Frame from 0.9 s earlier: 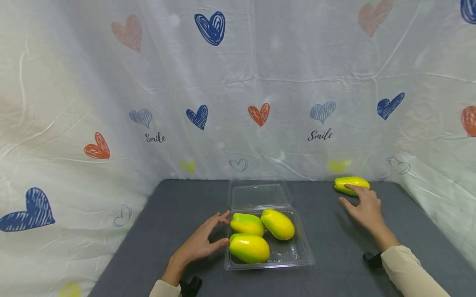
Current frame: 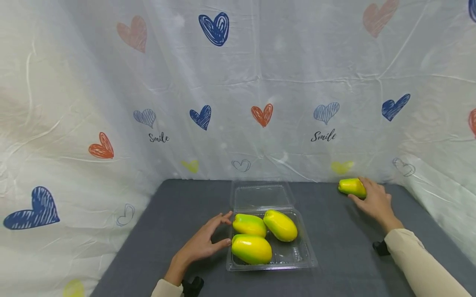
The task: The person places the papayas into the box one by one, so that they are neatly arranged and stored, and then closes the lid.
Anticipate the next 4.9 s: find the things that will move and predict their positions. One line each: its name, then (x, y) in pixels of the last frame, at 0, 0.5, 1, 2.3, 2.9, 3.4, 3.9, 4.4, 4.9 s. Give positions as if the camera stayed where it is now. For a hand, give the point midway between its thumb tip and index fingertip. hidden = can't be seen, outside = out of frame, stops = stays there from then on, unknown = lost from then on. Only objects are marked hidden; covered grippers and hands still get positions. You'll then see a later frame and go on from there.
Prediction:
yellow-green papaya: (355, 187) (356, 191) (356, 192) (353, 195) (345, 196) (337, 198) (324, 201) (311, 206) (293, 226)
right hand: (352, 186) (358, 189) (357, 190) (350, 193) (341, 195) (333, 197) (323, 199) (310, 205) (292, 224)

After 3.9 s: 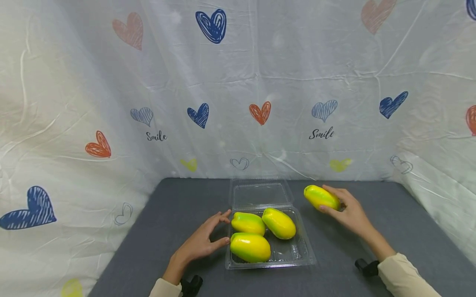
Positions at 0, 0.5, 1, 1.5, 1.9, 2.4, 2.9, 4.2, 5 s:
yellow-green papaya: (322, 199) (309, 204) (292, 223) (284, 238) (285, 242) stops
right hand: (321, 197) (308, 203) (290, 222) (281, 238) (281, 243) (282, 243) (292, 221) (289, 195) (291, 187)

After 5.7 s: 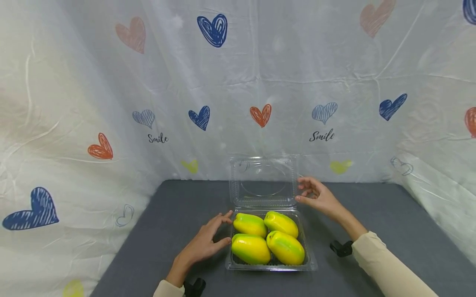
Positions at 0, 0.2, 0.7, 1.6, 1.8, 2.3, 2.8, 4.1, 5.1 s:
left hand: (232, 231) (232, 231) (232, 230) (230, 225) (231, 225) (224, 221) (228, 232) stops
right hand: (296, 190) (298, 193) (303, 203) (304, 223) (303, 225) (306, 219) (306, 226) (305, 232) (303, 230)

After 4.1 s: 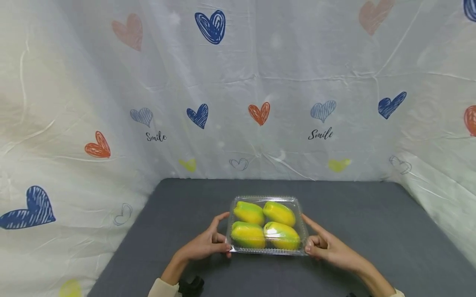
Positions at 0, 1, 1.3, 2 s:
left hand: (228, 228) (229, 229) (230, 237) (229, 244)
right hand: (303, 231) (302, 229) (301, 235) (303, 246)

